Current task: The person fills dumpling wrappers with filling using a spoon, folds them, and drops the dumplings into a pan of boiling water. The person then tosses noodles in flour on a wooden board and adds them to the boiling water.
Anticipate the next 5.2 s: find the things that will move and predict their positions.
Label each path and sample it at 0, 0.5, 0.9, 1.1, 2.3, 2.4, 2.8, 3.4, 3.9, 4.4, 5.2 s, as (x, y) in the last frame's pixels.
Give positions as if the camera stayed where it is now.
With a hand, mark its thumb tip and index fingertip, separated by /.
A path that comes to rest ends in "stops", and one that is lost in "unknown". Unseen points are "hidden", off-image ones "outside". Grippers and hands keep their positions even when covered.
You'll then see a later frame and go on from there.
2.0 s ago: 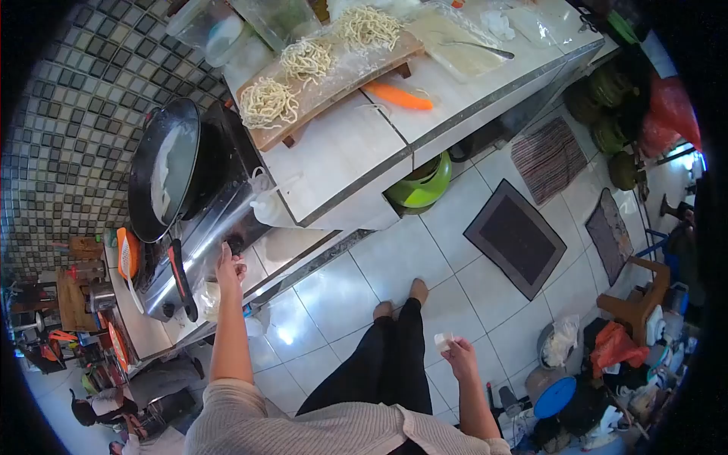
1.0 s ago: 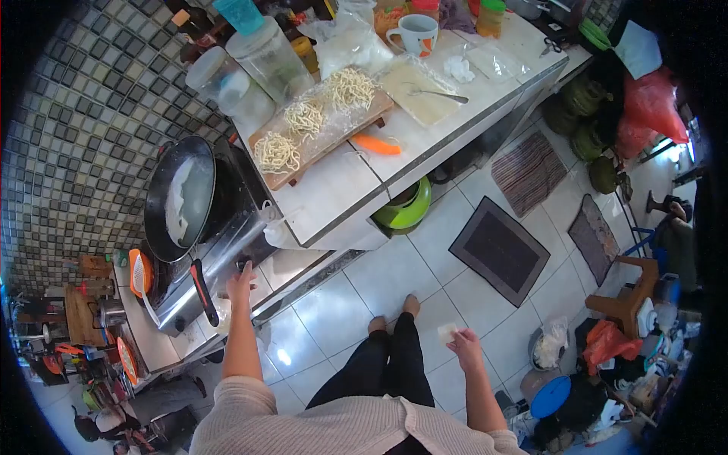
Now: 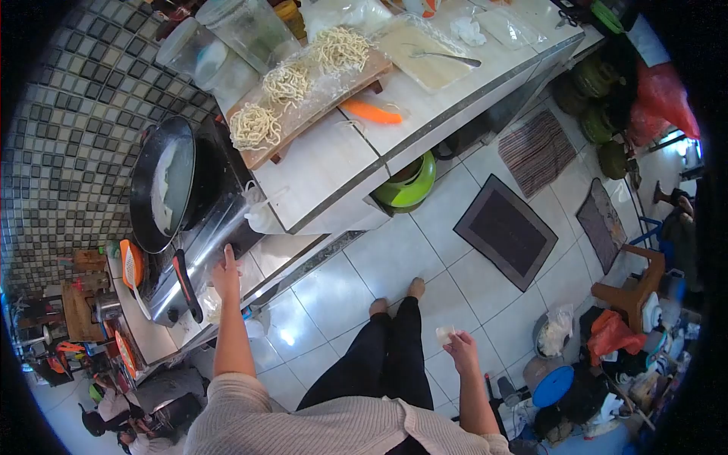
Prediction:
square dumpling wrapper: (445, 334) (440, 336) (440, 337) (440, 336) (356, 399) (386, 404) (445, 399) (467, 348) (464, 316) (478, 324) (480, 318)
left hand: (229, 247)/(236, 264) (221, 251)/(239, 263) (221, 254)/(240, 262) (225, 251)/(241, 259) (361, 408)/(364, 398) (388, 413)/(390, 406) (419, 407)/(432, 402) (256, 289)/(269, 285) (232, 246)/(243, 253) stops
right hand: (451, 333)/(451, 334) (447, 334)/(447, 335) (447, 336)/(448, 336) (446, 334)/(447, 336) (364, 407)/(361, 387) (397, 408)/(393, 389) (455, 399)/(451, 389) (475, 346)/(472, 341) (474, 312)/(472, 311) (487, 323)/(485, 322) (488, 315)/(487, 313)

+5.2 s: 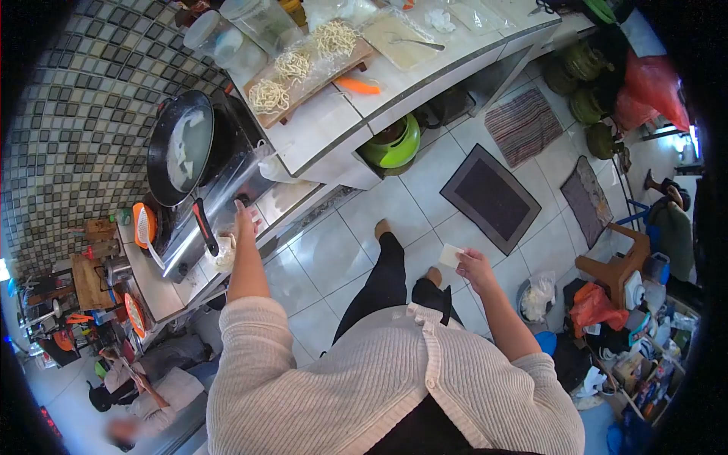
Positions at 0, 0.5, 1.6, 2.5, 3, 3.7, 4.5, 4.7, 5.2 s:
metal spoon: (419, 42) (419, 42) (400, 32) (402, 26) (407, 3) (407, 13) (407, 18) (413, 28) (406, 31)
square dumpling wrapper: (452, 256) (377, 226) (370, 74) (387, 54) (385, 28) (379, 23) (379, 42) (377, 37) (389, 64)
left hand: (237, 198)/(251, 206) (330, 208)/(338, 209) (365, 70)/(372, 70) (387, 52)/(385, 48) (386, 33)/(385, 26) (370, 26)/(378, 22) (376, 52)/(376, 40) (377, 49)/(376, 34) (385, 79)/(384, 59)
right hand: (458, 253)/(458, 253) (389, 226)/(388, 213) (407, 27)/(413, 28) (413, 22)/(413, 22) (428, 0)/outside (439, 13)/(422, 5) (429, 24)/(417, 16) (431, 30)/(422, 23) (408, 36)/(392, 44)

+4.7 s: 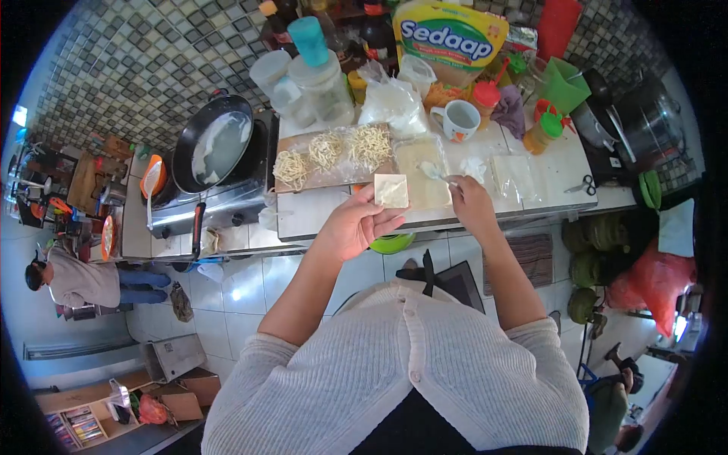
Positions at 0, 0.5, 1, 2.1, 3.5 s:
square dumpling wrapper: (390, 191) (380, 227) (366, 188) (205, 167) hidden
left hand: (379, 208)/(393, 183) (363, 246)/(380, 218) (362, 198)/(367, 171) (204, 167)/(200, 158) (287, 218)/(285, 217)
right hand: (454, 187)/(450, 175) (411, 209)/(397, 205) (387, 197)/(381, 179) (358, 140)/(352, 121) (451, 173)/(450, 167)

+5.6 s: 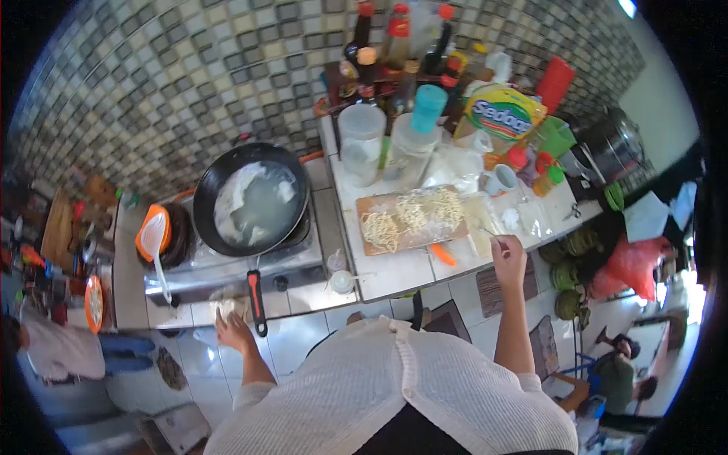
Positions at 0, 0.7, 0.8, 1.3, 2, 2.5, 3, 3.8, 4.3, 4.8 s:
metal spoon: (489, 231) (489, 233) (487, 232) (484, 234) (519, 212) (516, 216) (499, 224) hidden hidden hidden
square dumpling wrapper: hidden (387, 263) (422, 234) (471, 229) (500, 212) (513, 213) (503, 204) (507, 213) (489, 208) (281, 209)
left hand: (234, 315)/(231, 313) (378, 263)/(377, 257) (413, 238)/(414, 231) (468, 234)/(465, 229) (497, 222)/(494, 210) (508, 224)/(507, 213) (502, 217)/(497, 202) (504, 220)/(499, 206) (487, 215)/(469, 196) (284, 215)/(271, 196)
right hand: (495, 242)/(497, 241) (503, 246)/(507, 239) (499, 245)/(504, 240) (502, 236)/(502, 240) (541, 220)/(537, 215) (539, 229)/(536, 214) (519, 230)/(511, 220) (522, 219)/(521, 208) (515, 226)/(510, 212) (497, 217)/(492, 202)

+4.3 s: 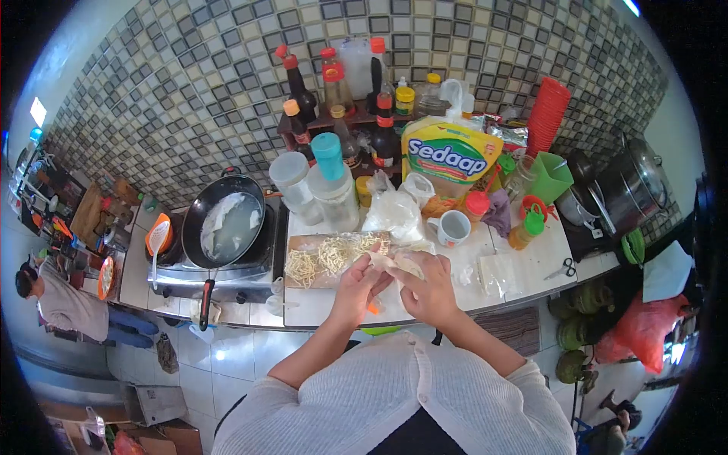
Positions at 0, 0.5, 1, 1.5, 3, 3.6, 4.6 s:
square dumpling wrapper: (381, 262) (217, 237) (215, 222) hidden hidden hidden hidden
left hand: (378, 269)/(373, 245) (217, 242)/(212, 226) (212, 221)/(214, 209) (265, 237)/(272, 228) (241, 266)/(240, 263) (314, 290)/(315, 287) (373, 303)/(368, 297)
right hand: (413, 285)/(395, 268) (403, 272)/(393, 255) (372, 273)/(368, 255) (389, 287)/(392, 278) (460, 278)/(458, 272) (467, 283)/(465, 278) (459, 293)/(457, 289)

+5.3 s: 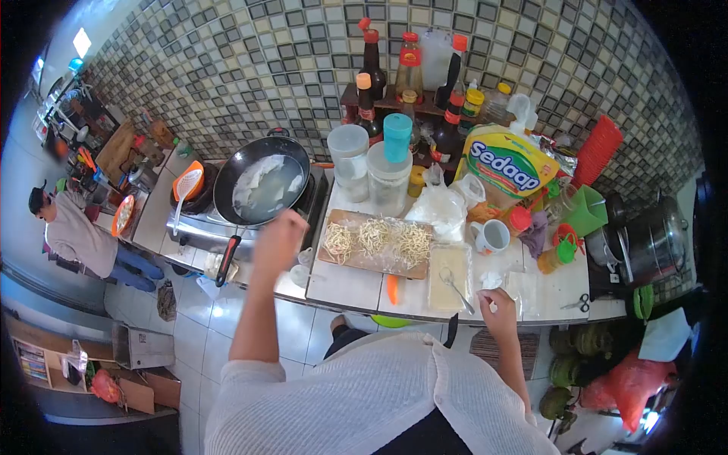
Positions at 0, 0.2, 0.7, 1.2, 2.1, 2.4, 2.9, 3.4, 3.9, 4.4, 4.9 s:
metal spoon: (457, 291) (457, 291) (457, 291) (457, 291) (457, 291) (455, 289) (451, 286) (464, 275) (452, 288) (476, 270) (479, 270)
square dumpling wrapper: hidden hidden hidden hidden hidden hidden (176, 216) (361, 255) (399, 254) (447, 260) (455, 263)
left hand: (300, 227)/(299, 224) (237, 180)/(237, 174) (180, 230)/(180, 215) (231, 275)/(226, 269) (216, 265)/(215, 263) (218, 268)/(217, 265) (175, 221)/(173, 219) (349, 256)/(355, 243) (391, 265)/(394, 247) (433, 268)/(441, 252) (444, 276)/(451, 258)
right hand: (483, 299)/(482, 293) (478, 295)/(476, 290) (444, 271)/(442, 264) (373, 243)/(373, 236) (371, 256)/(370, 247) (415, 266)/(416, 259) (456, 301)/(467, 292) (470, 288)/(472, 289) (467, 298)/(462, 296) (491, 287)/(488, 283) (491, 289)/(490, 277)

